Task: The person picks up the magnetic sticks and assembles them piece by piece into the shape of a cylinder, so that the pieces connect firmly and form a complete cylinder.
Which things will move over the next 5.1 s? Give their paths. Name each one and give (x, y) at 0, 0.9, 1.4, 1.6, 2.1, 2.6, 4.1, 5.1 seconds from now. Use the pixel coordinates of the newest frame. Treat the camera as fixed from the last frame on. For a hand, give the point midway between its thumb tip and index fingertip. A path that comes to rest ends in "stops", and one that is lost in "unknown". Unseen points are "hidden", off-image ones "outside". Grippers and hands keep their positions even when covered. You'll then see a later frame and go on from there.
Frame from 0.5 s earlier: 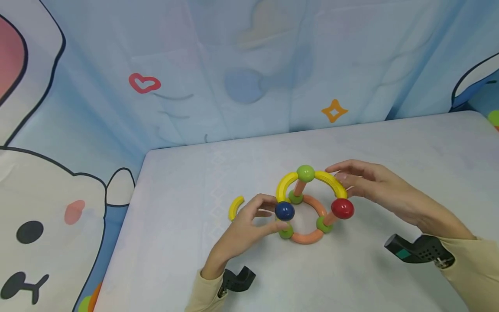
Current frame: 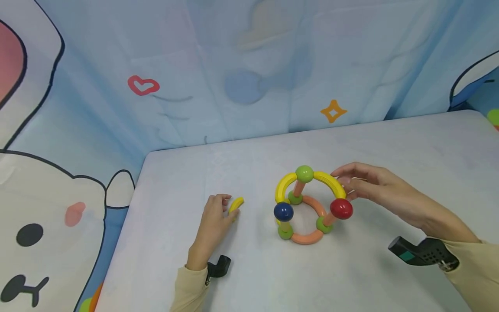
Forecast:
yellow curved magnetic stick: hidden (235, 206) (243, 201) (250, 209) (300, 230) (291, 223) (317, 226) (315, 227)

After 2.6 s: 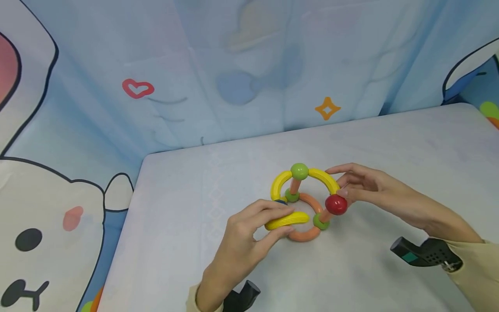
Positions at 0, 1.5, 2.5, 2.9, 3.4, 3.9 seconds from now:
yellow curved magnetic stick: (288, 220) (314, 222) stops
left hand: (307, 220) (333, 227) (330, 228) (330, 227) (328, 228) (293, 209)
right hand: (344, 179) (343, 179) (347, 181) (342, 204) (334, 223) (332, 223)

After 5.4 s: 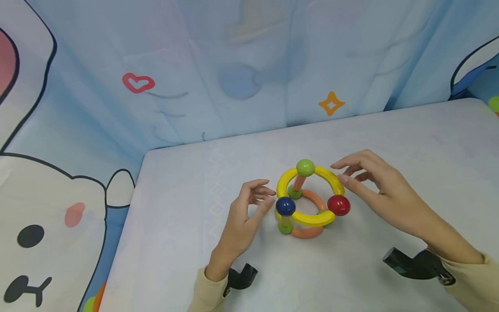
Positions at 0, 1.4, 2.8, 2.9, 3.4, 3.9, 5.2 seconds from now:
left hand: (287, 191) (298, 181) (305, 213) (306, 218) (302, 215) (305, 218) (305, 218)
right hand: (345, 176) (344, 177) (350, 203) (346, 210) (342, 202) (314, 184) (317, 181)

